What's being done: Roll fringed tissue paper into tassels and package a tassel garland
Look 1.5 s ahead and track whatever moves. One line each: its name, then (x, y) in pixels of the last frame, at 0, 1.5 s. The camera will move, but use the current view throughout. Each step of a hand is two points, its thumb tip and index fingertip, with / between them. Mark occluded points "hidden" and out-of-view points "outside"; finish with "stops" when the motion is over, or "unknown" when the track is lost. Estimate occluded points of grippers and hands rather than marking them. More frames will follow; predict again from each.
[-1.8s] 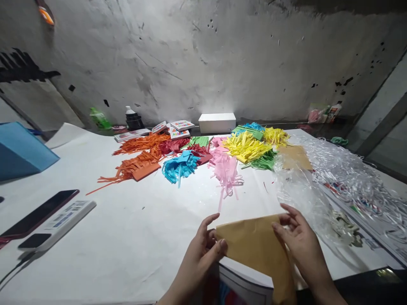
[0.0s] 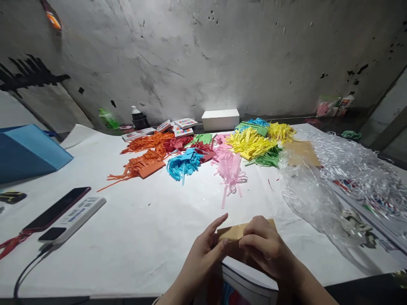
tan-gold folded sheet packet: (235, 235) (245, 247)
plastic garland package with printed card: (245, 286) outside
left hand: (231, 237)/(229, 215) (215, 289)/(223, 284)
right hand: (243, 241)/(239, 245) outside

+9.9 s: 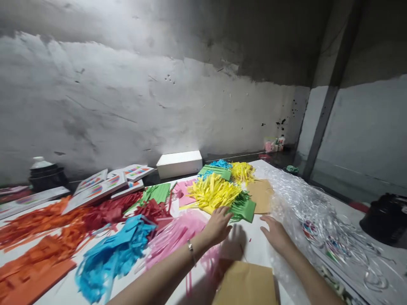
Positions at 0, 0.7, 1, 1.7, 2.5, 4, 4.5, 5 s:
green fringed tissue stack: (242, 208) (238, 190) (257, 234) outside outside (217, 211) (249, 190) (253, 204)
left hand: (228, 226)/(234, 216) (236, 184)/(236, 186) (250, 234)/(251, 220) (238, 289)/(245, 274) (243, 296)/(249, 281) (200, 185)/(197, 191) (248, 193)/(246, 190) outside
right hand: (260, 224)/(257, 218) (337, 281)/(330, 280) (282, 251)/(275, 238) (249, 284)/(240, 283) (248, 297)/outside unknown

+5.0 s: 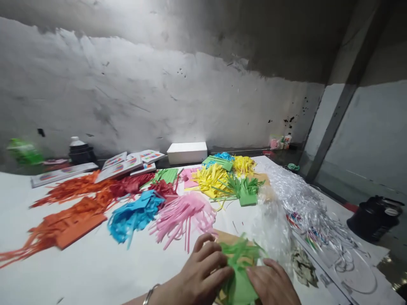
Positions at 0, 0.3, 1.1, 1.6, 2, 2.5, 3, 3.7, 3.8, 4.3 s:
light green fringed tissue sheet: (240, 275) outside outside outside outside outside outside outside outside outside
left hand: (226, 278)/(240, 281) outside outside outside outside outside outside outside outside outside
right hand: (250, 295)/(237, 280) outside outside outside outside outside outside outside outside outside

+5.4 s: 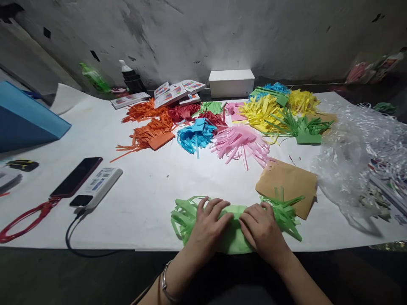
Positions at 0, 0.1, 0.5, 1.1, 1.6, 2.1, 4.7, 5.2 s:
left hand: (226, 216)/(231, 215) (226, 218)/(231, 222) (219, 223)/(222, 226) (225, 220)/(227, 225) (225, 220)/(227, 226) (220, 219)/(221, 224) unknown
right hand: (240, 218)/(238, 221) (240, 220)/(237, 224) (250, 220)/(246, 225) (236, 221)/(238, 227) (237, 220)/(237, 228) (246, 216)/(245, 221) unknown

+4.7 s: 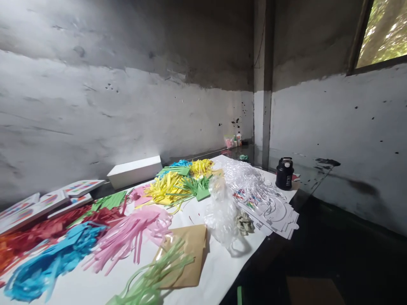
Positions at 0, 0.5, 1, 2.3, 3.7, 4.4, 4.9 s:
light green fringed tissue sheet: hidden hidden (237, 278) (231, 273) outside outside outside

